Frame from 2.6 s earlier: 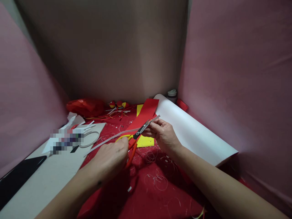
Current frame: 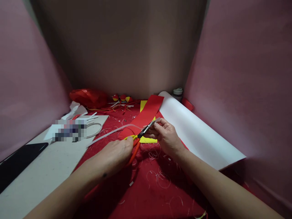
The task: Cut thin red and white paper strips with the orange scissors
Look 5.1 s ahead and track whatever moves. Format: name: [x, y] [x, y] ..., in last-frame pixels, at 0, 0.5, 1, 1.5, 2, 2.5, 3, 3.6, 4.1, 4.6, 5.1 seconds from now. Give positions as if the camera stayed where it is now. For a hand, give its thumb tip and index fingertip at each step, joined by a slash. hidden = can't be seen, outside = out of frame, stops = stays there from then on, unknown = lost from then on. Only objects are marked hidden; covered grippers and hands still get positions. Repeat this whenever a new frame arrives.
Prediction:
orange-handled scissors: [138, 137] [139, 138] [128, 118] [129, 120] [126, 120] [124, 120] [121, 117] [118, 116] [120, 116] [119, 117] [124, 119]
thin white paper strip: [125, 126] [125, 127] [133, 131] [136, 135] [133, 133] [133, 131] [133, 129] [135, 129] [138, 129] [143, 127] [145, 129]
left hand: [130, 152]/[130, 151] [135, 152]/[134, 151] [137, 131]/[135, 125] [138, 133]/[136, 128] [135, 133]/[133, 128] [135, 131]/[132, 127] [132, 129]/[129, 125] [131, 127]/[127, 124] [131, 128]/[128, 124] [130, 128]/[126, 125] [134, 131]/[131, 127]
right hand: [154, 123]/[155, 125] [154, 124]/[155, 126] [154, 125]/[156, 127] [149, 129]/[148, 132] [155, 124]/[155, 126] [154, 125]/[154, 127] [156, 123]/[156, 126] [157, 123]/[158, 125] [156, 125]/[155, 127] [159, 123]/[159, 125] [151, 129]/[150, 131]

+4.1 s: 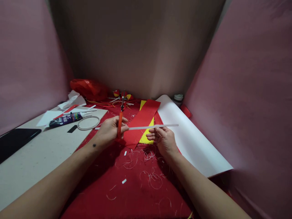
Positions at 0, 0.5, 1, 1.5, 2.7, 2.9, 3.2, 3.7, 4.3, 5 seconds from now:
orange-handled scissors: [121, 114] [120, 115] [125, 117] [112, 113] [112, 120] [115, 119] [123, 119] [134, 125] [140, 134] [138, 134]
thin white paper strip: [137, 128] [142, 128] [144, 130] [154, 128] [146, 143] [144, 148] [139, 153] [153, 125] [153, 129] [166, 122]
left hand: [130, 127]/[127, 123] [129, 127]/[125, 123] [133, 130]/[130, 125] [125, 121]/[122, 119] [129, 123]/[125, 122] [132, 126]/[127, 124] [138, 130]/[133, 128] [145, 144]/[142, 139] [143, 150]/[140, 148] [137, 149]/[137, 146]
right hand: [155, 127]/[154, 129] [158, 126]/[158, 127] [149, 130]/[148, 132] [152, 129]/[152, 130] [146, 132]/[141, 136] [141, 137]/[139, 143] [136, 143]/[138, 148] [152, 125]/[154, 127] [156, 124]/[155, 119] [171, 115]/[169, 115]

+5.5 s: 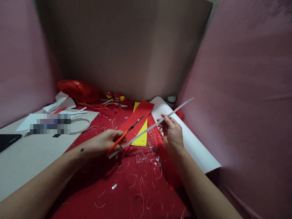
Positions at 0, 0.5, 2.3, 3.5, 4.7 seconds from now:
orange-handled scissors: [126, 133] [122, 131] [136, 127] [143, 131] [131, 113]
thin white paper strip: [154, 126] [152, 126] [130, 127] [124, 123] [133, 126]
left hand: [123, 151]/[124, 147] [121, 148]/[121, 143] [131, 138]/[127, 140] [138, 137]/[135, 139] [138, 127]/[135, 123]

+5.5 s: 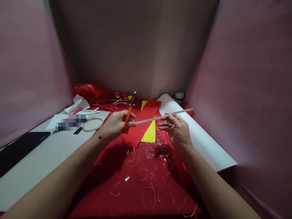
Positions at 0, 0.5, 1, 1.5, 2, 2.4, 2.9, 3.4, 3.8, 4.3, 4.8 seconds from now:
orange-handled scissors: [130, 109] [131, 112] [129, 112] [129, 114] [125, 111] [126, 110] [121, 107] [108, 108] [127, 116] [144, 135] [145, 137]
thin white paper strip: [152, 119] [159, 119] [157, 119] [155, 121] [156, 120] [157, 118] [154, 117] [187, 141] [127, 155] stops
left hand: [137, 124]/[135, 119] [136, 126]/[134, 121] [137, 126]/[134, 121] [135, 128]/[133, 124] [134, 126]/[131, 122] [133, 126]/[130, 120] [131, 121]/[129, 117] [122, 116]/[120, 113] [131, 131]/[133, 125] [147, 146]/[142, 149] [145, 146]/[140, 146]
right hand: [169, 115]/[167, 115] [165, 118]/[164, 120] [160, 119]/[160, 121] [162, 120]/[162, 122] [166, 119]/[167, 121] [154, 125]/[153, 130] [154, 116]/[152, 120] [201, 85]/[191, 88] [154, 121]/[157, 122] [157, 124]/[159, 125] [157, 124]/[159, 126]

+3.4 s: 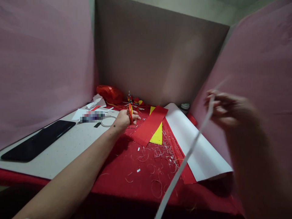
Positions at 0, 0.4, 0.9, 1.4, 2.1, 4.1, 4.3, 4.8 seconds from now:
orange-handled scissors: [130, 108] [144, 117] [155, 135] [155, 137] [155, 138] [155, 138] [156, 138] [152, 124]
thin white paper strip: [194, 143] [140, 150] [140, 149] [141, 150] [142, 149] [140, 151] stops
left hand: [140, 116]/[138, 114] [146, 130]/[147, 125] [158, 144]/[152, 147] [155, 145]/[150, 145] [151, 149]/[149, 146] [154, 151]/[154, 148] [153, 151]/[153, 147] [150, 136]/[148, 136]
right hand: [207, 100]/[200, 102] [165, 125]/[167, 126] [167, 127]/[169, 128] [168, 127]/[169, 129] [168, 127]/[168, 129] [164, 131]/[164, 132] stops

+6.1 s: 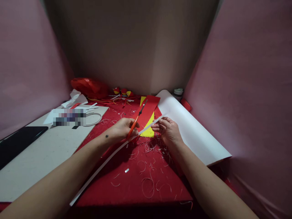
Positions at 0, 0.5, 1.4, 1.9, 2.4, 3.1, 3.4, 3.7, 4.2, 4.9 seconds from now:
orange-handled scissors: [136, 120] [139, 120] [146, 128] [146, 129] [145, 129] [144, 129] [132, 110] [139, 116] [137, 116] [132, 115]
thin white paper strip: [121, 147] [121, 147] [120, 149] [119, 149] [119, 149] [119, 148] [118, 147] [119, 144] [115, 149] [123, 137]
left hand: [140, 134]/[139, 129] [137, 134]/[136, 132] [143, 136]/[139, 135] [143, 136]/[138, 136] [142, 136]/[139, 136] [139, 141]/[140, 137] [136, 124]/[135, 121] [142, 130]/[141, 126] [141, 132]/[140, 126] [136, 129]/[135, 124]
right hand: [159, 119]/[161, 119] [165, 115]/[168, 116] [161, 117]/[162, 117] [160, 118]/[161, 118] [159, 118]/[160, 119] [158, 120]/[158, 121] [159, 118]/[160, 119] [163, 115]/[165, 116] [147, 120]/[146, 122] [148, 117]/[149, 119]

